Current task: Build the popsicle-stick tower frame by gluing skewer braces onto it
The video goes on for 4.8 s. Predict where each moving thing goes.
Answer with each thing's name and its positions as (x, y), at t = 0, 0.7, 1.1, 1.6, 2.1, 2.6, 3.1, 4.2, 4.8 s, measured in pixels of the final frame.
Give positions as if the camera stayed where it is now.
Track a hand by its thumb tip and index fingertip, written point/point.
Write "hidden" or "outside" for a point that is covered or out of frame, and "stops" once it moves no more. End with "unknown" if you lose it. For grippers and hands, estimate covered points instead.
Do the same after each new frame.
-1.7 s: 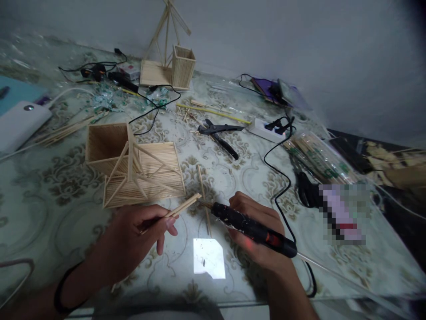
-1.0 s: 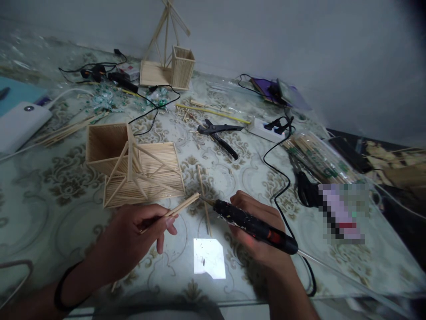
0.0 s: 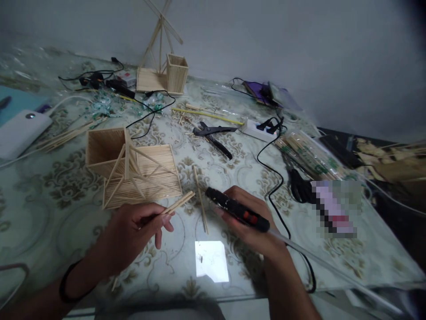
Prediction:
black hot glue gun: (236, 209) (246, 198) stops
pair of wooden skewers: (166, 212) (164, 209) (162, 209) (165, 211) (163, 213) (163, 213) (164, 214) (166, 220) (169, 227)
left hand: (171, 215)/(170, 232) (167, 212)/(166, 230) (164, 212)/(163, 230) (167, 216)/(165, 229) (165, 216)/(165, 229) (166, 216)/(164, 229) (170, 217)/(166, 230) (172, 223)/(167, 237) (174, 231)/(168, 249)
right hand: (217, 208)/(227, 214) (210, 162)/(206, 158) (205, 163)/(204, 164) (191, 195)/(194, 194) (191, 198)/(190, 199) (193, 194)/(190, 201) (191, 196)/(191, 201) (192, 202)/(190, 208) (198, 213)/(194, 217)

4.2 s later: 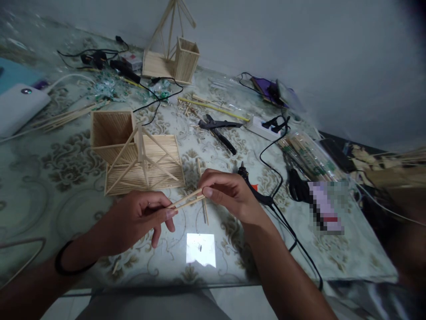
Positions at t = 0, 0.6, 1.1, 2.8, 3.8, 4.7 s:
black hot glue gun: (249, 185) (249, 185) (249, 185) (293, 218) (250, 226) (252, 226)
left hand: (177, 211)/(171, 225) (181, 219)/(173, 235) (181, 220)/(173, 236) (172, 205)/(170, 218) (172, 204)/(175, 214) (172, 206)/(175, 217)
right hand: (201, 191)/(197, 197) (208, 201)/(202, 206) (209, 205)/(203, 207) (247, 214)/(256, 222) (223, 220)/(234, 232) (225, 217)/(234, 229)

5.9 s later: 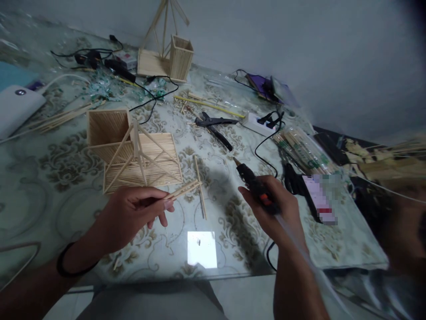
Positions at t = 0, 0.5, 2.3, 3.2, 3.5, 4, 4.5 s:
black hot glue gun: (257, 188) (242, 186) stops
pair of wooden skewers: (168, 198) (181, 199) (184, 204) (185, 228) stops
left hand: (172, 202)/(173, 212) (187, 202)/(189, 211) unknown
right hand: (240, 189)/(247, 190) (229, 192)/(221, 190) (186, 192)/(188, 206) (179, 237)/(175, 238) (196, 236)/(189, 238) (189, 232)/(180, 244) (186, 226)/(182, 233)

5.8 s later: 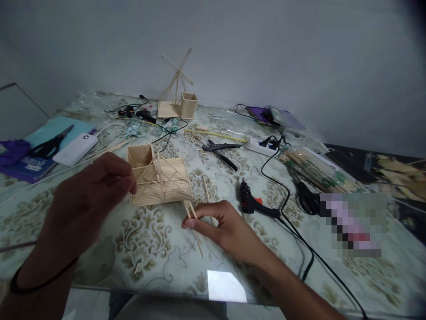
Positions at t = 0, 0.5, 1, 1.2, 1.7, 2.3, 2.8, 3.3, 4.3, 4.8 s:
pair of wooden skewers: (194, 224) (202, 225) (206, 132) (208, 60) (144, 96) (143, 145) (146, 156) (151, 160) (162, 164) (164, 163)
left hand: (135, 175)/(131, 185) (85, 172)/(68, 204) (93, 182)/(79, 192) (82, 178)/(82, 185) (91, 182)/(86, 191) (110, 176)/(113, 180) (138, 158)/(139, 153) (146, 159)/(144, 162) (142, 159)/(143, 164) (126, 162)/(124, 159)
right hand: (180, 221)/(183, 231) (190, 216)/(192, 227) unknown

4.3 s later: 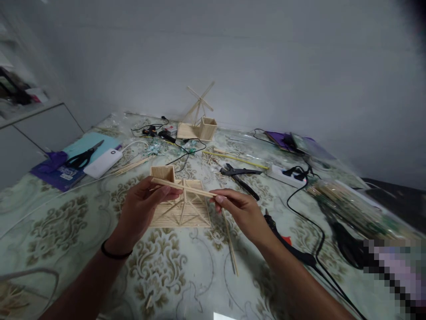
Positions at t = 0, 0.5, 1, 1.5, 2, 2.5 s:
left hand: (173, 186)/(171, 188) (155, 185)/(151, 180) (155, 188)/(152, 186) (156, 188)/(153, 186) (155, 187)/(152, 186) (153, 189)/(151, 191)
right hand: (213, 197)/(208, 196) (221, 193)/(218, 193) (222, 189)/(219, 190) (228, 188)/(229, 188) stops

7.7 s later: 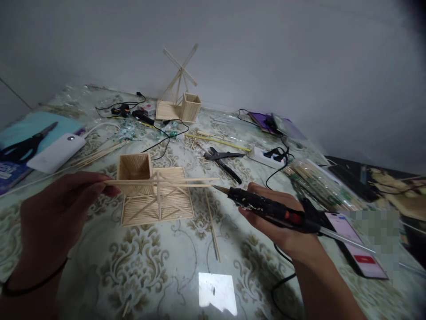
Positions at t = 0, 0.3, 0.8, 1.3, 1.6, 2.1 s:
black hot glue gun: (268, 207) (267, 206) (269, 207) (270, 207) (269, 207) (244, 200)
right hand: (236, 203)/(259, 223) (233, 202)/(254, 221) (234, 202)/(259, 223) (234, 204)/(257, 223) (233, 204)/(257, 221) (249, 208)/(244, 203)

